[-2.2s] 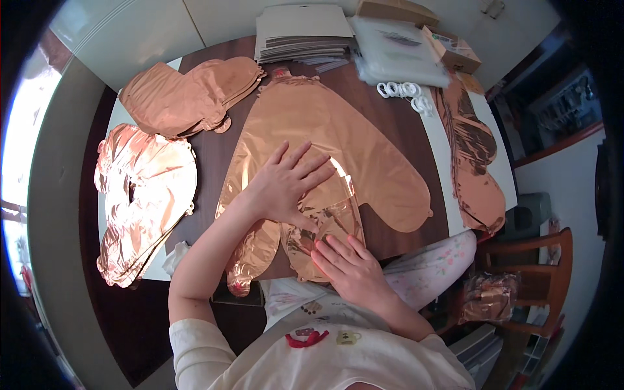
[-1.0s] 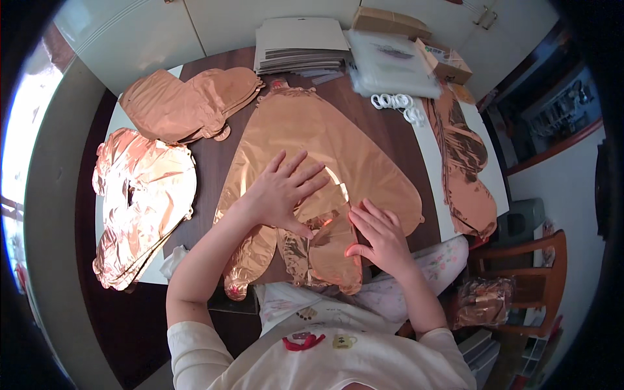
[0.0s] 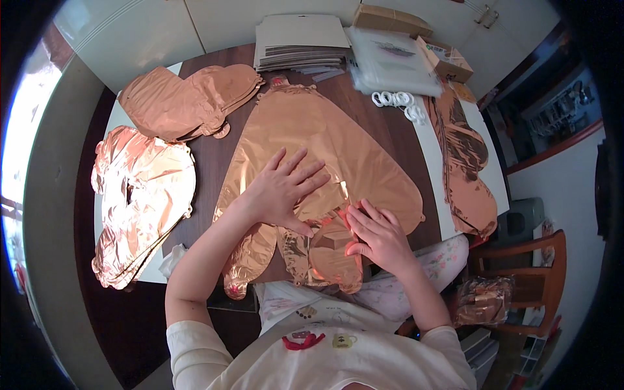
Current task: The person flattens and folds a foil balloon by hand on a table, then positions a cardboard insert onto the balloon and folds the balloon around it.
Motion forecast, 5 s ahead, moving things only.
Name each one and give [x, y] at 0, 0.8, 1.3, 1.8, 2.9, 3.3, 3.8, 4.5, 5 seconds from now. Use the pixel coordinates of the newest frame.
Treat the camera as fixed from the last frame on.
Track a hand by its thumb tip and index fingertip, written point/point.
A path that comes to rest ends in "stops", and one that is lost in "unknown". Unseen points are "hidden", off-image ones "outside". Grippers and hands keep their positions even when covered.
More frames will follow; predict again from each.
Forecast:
right hand: [346, 253]/[349, 215] [348, 252]/[349, 217] [352, 240]/[348, 220] [352, 256]/[347, 206] [365, 272]/[361, 270] [365, 271]/[362, 265] [355, 239]/[354, 224] [354, 247]/[352, 205] [357, 262]/[350, 203]

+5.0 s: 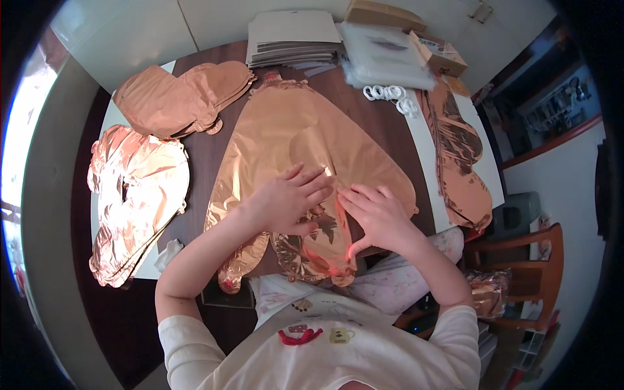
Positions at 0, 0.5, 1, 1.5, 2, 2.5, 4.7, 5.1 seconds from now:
rose-gold foil letter balloon: [304, 179] [305, 180] [301, 180] [301, 179] [304, 181] [310, 184] [297, 191] [297, 190]
left hand: [315, 226]/[332, 190] [315, 238]/[337, 209] [316, 239]/[337, 209] [317, 238]/[338, 207] [316, 238]/[340, 209] [319, 244]/[339, 211] [293, 182]/[308, 162] [294, 185]/[310, 165]
right hand: [351, 255]/[343, 196] [351, 257]/[344, 201] [357, 267]/[351, 256] [362, 272]/[358, 267] [352, 224]/[349, 189] [361, 235]/[358, 203] [360, 209]/[343, 200] [359, 213]/[342, 204]

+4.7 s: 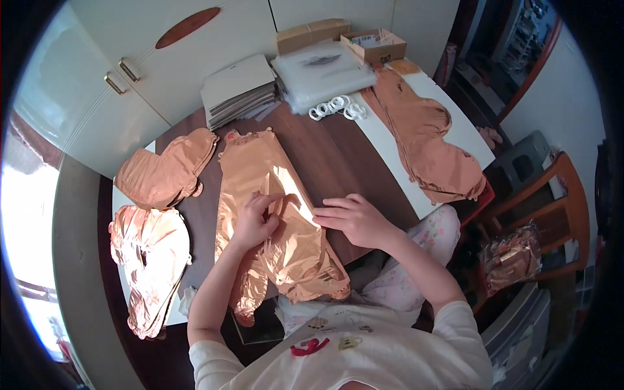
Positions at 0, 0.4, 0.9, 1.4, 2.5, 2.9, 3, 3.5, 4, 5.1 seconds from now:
left hand: [272, 215]/[280, 195] [274, 218]/[282, 197] [276, 218]/[279, 192] [282, 160]/[269, 152] [293, 184]/[287, 168] [312, 202]/[299, 179] [312, 199]/[296, 174] [300, 183]/[278, 142] unknown

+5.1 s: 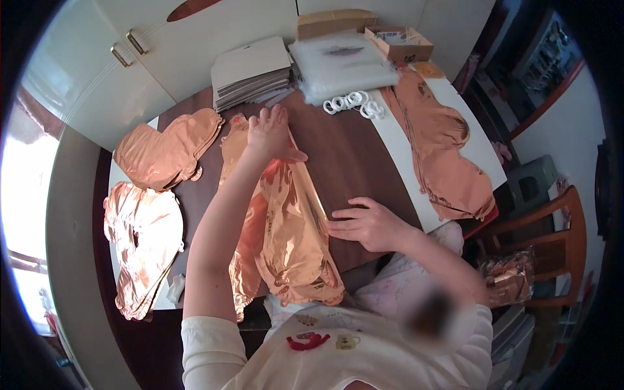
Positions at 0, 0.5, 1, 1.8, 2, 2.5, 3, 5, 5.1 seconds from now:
left hand: [300, 162]/[280, 110] [293, 134]/[265, 94] [295, 136]/[267, 96] [290, 128]/[265, 96] [272, 128]/[250, 102] [254, 236]/[230, 192] [270, 231]/[248, 182] [255, 130]/[247, 128] [256, 132]/[245, 126]
right hand: [352, 232]/[331, 231] [348, 226]/[329, 226] [340, 199]/[319, 199] [357, 230]/[334, 232] [357, 226]/[332, 229] [291, 182]/[296, 146] [285, 187]/[295, 147] [286, 198]/[295, 151] [286, 199]/[294, 152]

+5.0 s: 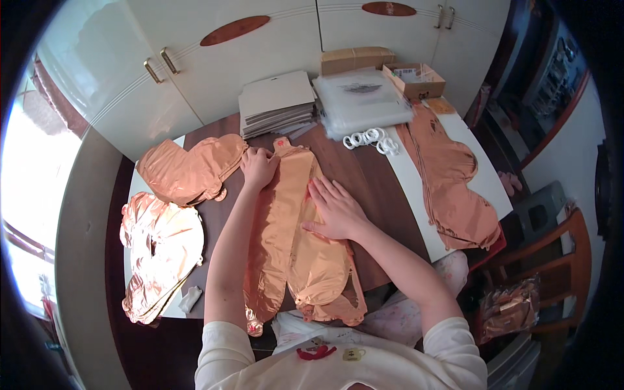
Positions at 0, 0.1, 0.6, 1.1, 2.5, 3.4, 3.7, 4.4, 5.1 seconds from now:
rose-gold foil letter balloon: [297, 232] [297, 233] [296, 231] [300, 232] [291, 235] [312, 227] stops
left hand: [277, 158]/[269, 156] [278, 160]/[268, 153] [279, 261]/[272, 216] [290, 262]/[282, 217] [251, 320]/[254, 321] [303, 252]/[295, 223] [291, 231]/[279, 198] [284, 221]/[269, 182] [296, 268]/[289, 205]
right hand: [304, 224]/[314, 181] [303, 224]/[313, 182] [302, 222]/[312, 181] [301, 234]/[311, 191] [309, 258]/[306, 210] [323, 244]/[318, 242] [323, 249]/[321, 244] stops

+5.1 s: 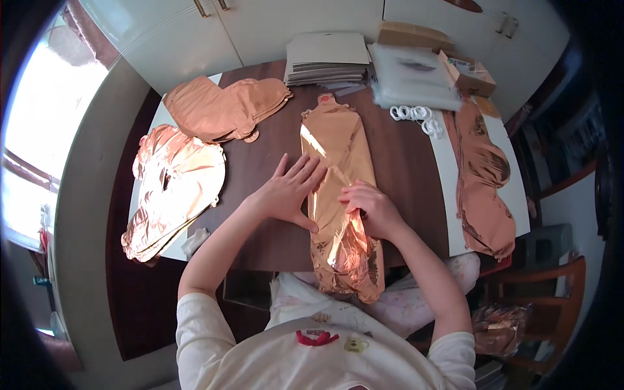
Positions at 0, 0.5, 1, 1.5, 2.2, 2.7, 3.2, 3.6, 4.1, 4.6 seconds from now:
left hand: [314, 230]/[322, 163] [322, 238]/[326, 175] [315, 239]/[324, 171] [311, 204]/[312, 141] [310, 202]/[309, 137] [310, 199]/[313, 140] [308, 191]/[312, 136] [311, 171]/[307, 125] [312, 142]/[301, 110] [310, 123]/[297, 96]
right hand: [349, 213]/[351, 210] [349, 215]/[351, 211] [349, 216]/[350, 213] [349, 217]/[351, 215] [349, 217]/[350, 214] [348, 219]/[350, 216] [348, 218]/[350, 216] [353, 224]/[355, 221] [371, 238]/[363, 237] [374, 239]/[358, 232]

